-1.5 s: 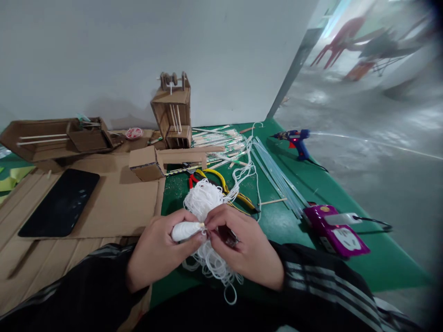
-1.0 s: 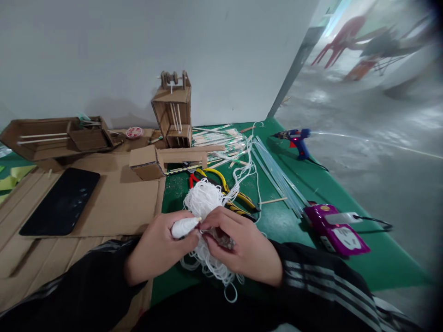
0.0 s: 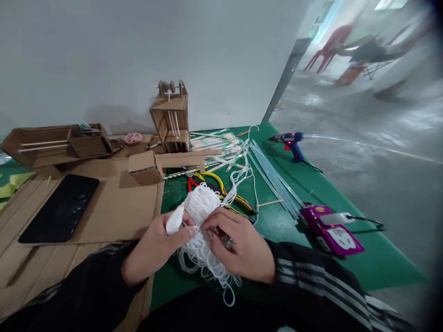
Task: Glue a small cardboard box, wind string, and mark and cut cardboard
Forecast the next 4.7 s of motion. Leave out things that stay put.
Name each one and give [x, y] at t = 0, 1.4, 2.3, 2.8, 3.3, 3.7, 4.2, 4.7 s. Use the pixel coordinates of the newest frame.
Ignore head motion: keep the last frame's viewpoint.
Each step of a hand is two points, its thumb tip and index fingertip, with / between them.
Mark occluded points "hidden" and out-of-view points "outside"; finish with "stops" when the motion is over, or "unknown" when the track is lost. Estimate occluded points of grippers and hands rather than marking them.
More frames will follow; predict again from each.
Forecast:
wooden stick wound with white string: [175, 220] [178, 217] [170, 219] [179, 234] [169, 232] [167, 231] [173, 232] [184, 235]
left hand: [195, 228]/[190, 231] [197, 221]/[190, 240] [191, 227]/[199, 220] [202, 234]/[203, 232] [194, 227]/[195, 246] [192, 229]/[196, 247] [197, 229]/[192, 243] [201, 234]/[197, 238]
right hand: [210, 234]/[201, 233] [211, 230]/[202, 230] [212, 239]/[193, 234] [209, 241]/[198, 226] [212, 247]/[209, 239] [212, 237]/[205, 234] [203, 238]/[200, 241] [213, 233]/[209, 236]

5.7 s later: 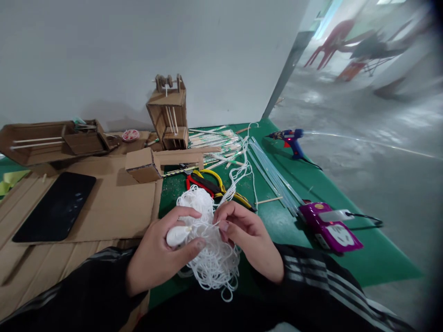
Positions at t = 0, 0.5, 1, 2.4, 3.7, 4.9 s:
wooden stick wound with white string: [176, 236] [182, 236] [181, 238] [155, 226] [157, 237] [162, 232]
left hand: [202, 239]/[198, 218] [200, 233]/[197, 234] [195, 237]/[192, 237] [174, 214]/[171, 226] [178, 223]/[175, 237] [183, 222]/[178, 236]
right hand: [218, 221]/[221, 227] [218, 248]/[215, 252] [214, 235]/[209, 236] [228, 250]/[226, 248] [202, 216]/[203, 227] [196, 252]/[197, 247]

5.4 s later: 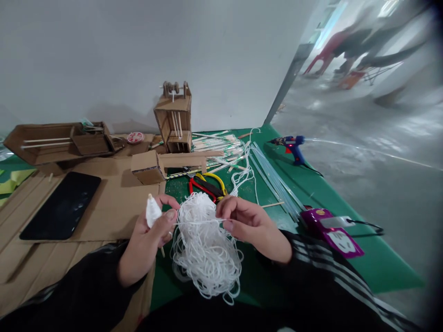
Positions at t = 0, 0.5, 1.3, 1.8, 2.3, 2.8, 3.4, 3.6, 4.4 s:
wooden stick wound with white string: [153, 213] [168, 229] [168, 245] [183, 258] [186, 261] [185, 255] [183, 241] stops
left hand: [174, 210]/[174, 210] [189, 227]/[183, 235] [189, 231]/[197, 214] [198, 246]/[197, 206] [189, 237]/[203, 213] [186, 241]/[203, 220] [176, 235]/[192, 221] [175, 231]/[190, 216] [193, 243]/[212, 235]
right hand: [223, 222]/[227, 223] [215, 227]/[217, 226] [206, 256]/[207, 245] [227, 220]/[224, 242] [214, 282]/[187, 228] [224, 242]/[211, 257] [211, 250]/[192, 240] [208, 243]/[193, 233] [200, 242]/[194, 240]

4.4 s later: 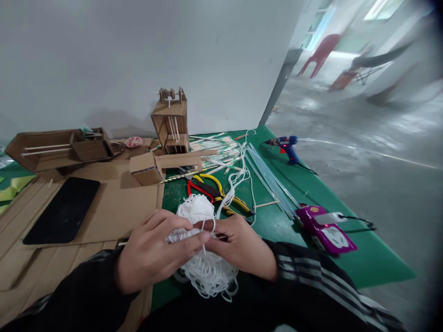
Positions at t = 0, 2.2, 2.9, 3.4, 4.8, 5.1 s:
wooden stick wound with white string: [180, 237] [202, 210] [222, 181] [205, 195] [207, 179] [206, 185]
left hand: [190, 242]/[208, 233] [229, 219]/[224, 225] [165, 212]/[169, 179] [213, 200]/[220, 195] [205, 207]/[197, 230] [212, 205]/[216, 216]
right hand: [197, 240]/[192, 239] [236, 203]/[226, 213] [248, 182]/[256, 210] [232, 191]/[222, 197] [229, 198]/[226, 210] [230, 206]/[231, 211]

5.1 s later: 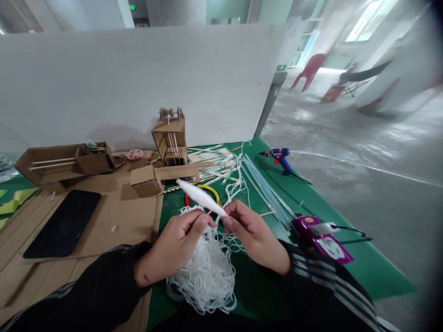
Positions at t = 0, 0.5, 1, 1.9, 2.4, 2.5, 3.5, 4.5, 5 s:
wooden stick wound with white string: [201, 197] [196, 205] [195, 208] [188, 211] [189, 212] [188, 211] [187, 210] [183, 217] [182, 210]
left hand: [207, 217]/[212, 228] [206, 217]/[212, 223] [208, 218]/[212, 213] [208, 216]/[210, 214] [208, 217]/[211, 213] [209, 217]/[212, 214] [209, 219]/[212, 215] [211, 225]/[218, 220] [210, 223]/[213, 216]
right hand: [224, 217]/[225, 222] [226, 217]/[223, 228] [227, 216]/[225, 226] [223, 224]/[225, 224] [225, 221]/[225, 225] [226, 222]/[225, 228] [222, 225]/[224, 224] [224, 221]/[221, 229] [223, 226]/[224, 226]

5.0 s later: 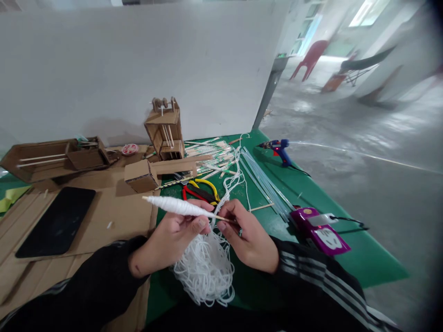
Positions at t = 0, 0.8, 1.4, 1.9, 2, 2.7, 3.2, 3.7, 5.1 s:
wooden stick wound with white string: [177, 206] [182, 207] [183, 203] [184, 202] [185, 201] [185, 202] [185, 202] [184, 206] [199, 196]
tangled pile of white string: [205, 258] [210, 254] [209, 251] [207, 249] [207, 249] [208, 249] [208, 249] [206, 248] [206, 245]
left hand: [207, 218]/[210, 211] [206, 215]/[205, 206] [202, 213]/[200, 204] [198, 209]/[198, 200] [198, 210]/[198, 201] [199, 209]/[198, 201] [198, 209]/[198, 201] [196, 213]/[194, 204] [134, 255]/[111, 279]
right hand: [220, 221]/[221, 220] [225, 214]/[222, 222] [224, 215]/[223, 219] [222, 215]/[223, 216] [222, 216]/[224, 216] [223, 214]/[224, 219] [223, 214]/[223, 218] [220, 218]/[221, 217] [234, 205]/[233, 214]

